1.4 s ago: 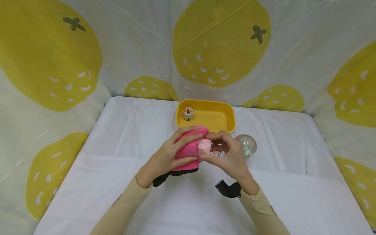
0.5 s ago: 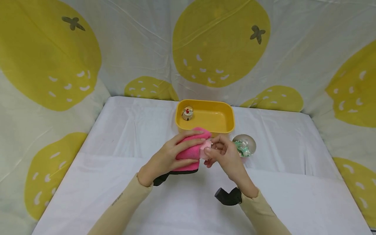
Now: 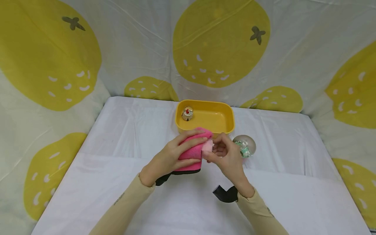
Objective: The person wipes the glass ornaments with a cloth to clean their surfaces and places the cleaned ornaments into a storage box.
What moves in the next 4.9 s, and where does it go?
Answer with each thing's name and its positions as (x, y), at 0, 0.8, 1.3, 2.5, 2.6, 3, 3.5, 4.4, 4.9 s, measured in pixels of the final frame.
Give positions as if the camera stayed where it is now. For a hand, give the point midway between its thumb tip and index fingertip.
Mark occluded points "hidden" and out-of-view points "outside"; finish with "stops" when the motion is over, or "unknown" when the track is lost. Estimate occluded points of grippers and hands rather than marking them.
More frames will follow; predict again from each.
pink cleaning cloth: (190, 151) (189, 153) (189, 152) (189, 152) (188, 151) (186, 151) (188, 150) (181, 147) (182, 149)
small pink-based snow globe: (204, 146) (203, 148) (202, 149) (202, 148) (201, 146) (200, 147) (203, 149) (211, 144) (214, 144)
left hand: (208, 152) (205, 150) (206, 145) (202, 146) (200, 143) (201, 145) (201, 150) (190, 141) (190, 141)
right hand: (210, 148) (210, 144) (210, 152) (208, 145) (207, 145) (207, 152) (211, 150) (217, 144) (217, 144)

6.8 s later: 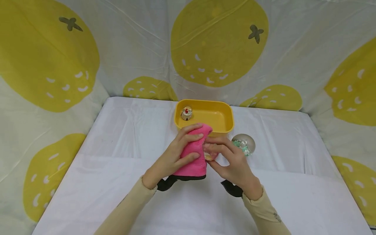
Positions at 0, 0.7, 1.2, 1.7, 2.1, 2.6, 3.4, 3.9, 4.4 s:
left hand: (206, 147) (206, 153) (209, 155) (205, 150) (206, 151) (210, 155) (206, 154) (203, 149) (204, 151)
right hand: (210, 154) (211, 149) (216, 147) (215, 149) (215, 145) (216, 148) (215, 153) (212, 149) (213, 146)

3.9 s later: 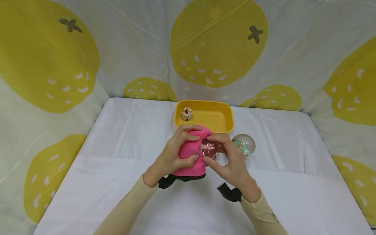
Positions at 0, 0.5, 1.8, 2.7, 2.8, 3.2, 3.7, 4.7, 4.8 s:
pink cleaning cloth: (190, 155) (191, 156) (190, 155) (191, 151) (189, 151) (188, 154) (180, 152) (177, 155) (177, 155)
small pink-based snow globe: (206, 148) (207, 148) (207, 150) (210, 144) (209, 145) (211, 146) (213, 140) (202, 107) (202, 106)
left hand: (203, 149) (204, 151) (203, 150) (205, 152) (204, 152) (203, 153) (193, 149) (190, 151) (190, 152)
right hand: (212, 149) (212, 147) (213, 152) (218, 140) (217, 141) (217, 142) (218, 133) (209, 101) (207, 100)

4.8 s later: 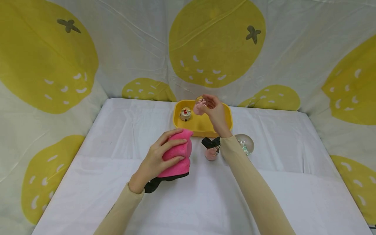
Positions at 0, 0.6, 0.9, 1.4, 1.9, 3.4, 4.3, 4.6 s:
small pink-based snow globe: (200, 106) (199, 107) (199, 109) (198, 112) stops
right hand: (206, 100) (203, 101) (204, 105) (202, 108) (202, 110) (213, 96) (225, 127) (222, 141)

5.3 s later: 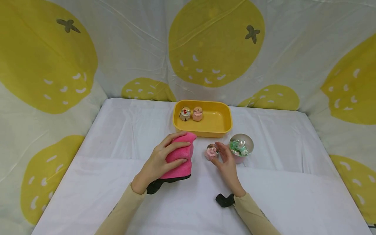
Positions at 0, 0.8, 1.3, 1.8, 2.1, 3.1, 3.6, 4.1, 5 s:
pink cleaning cloth: (177, 157) (177, 157) (178, 155) (182, 153) (186, 154) (192, 156) stops
left hand: (192, 153) (192, 153) (192, 150) (196, 149) (201, 151) (209, 154) stops

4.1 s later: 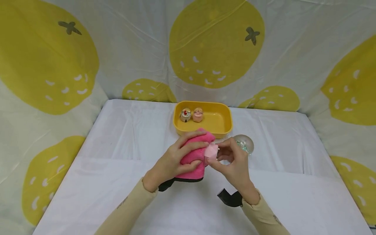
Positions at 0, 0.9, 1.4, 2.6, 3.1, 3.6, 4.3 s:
small pink-based snow globe: (207, 152) (208, 153) (207, 152) (200, 149) (207, 153) (203, 150) (207, 152)
left hand: (210, 155) (209, 156) (206, 155) (200, 152) (208, 159) (202, 151) (207, 157)

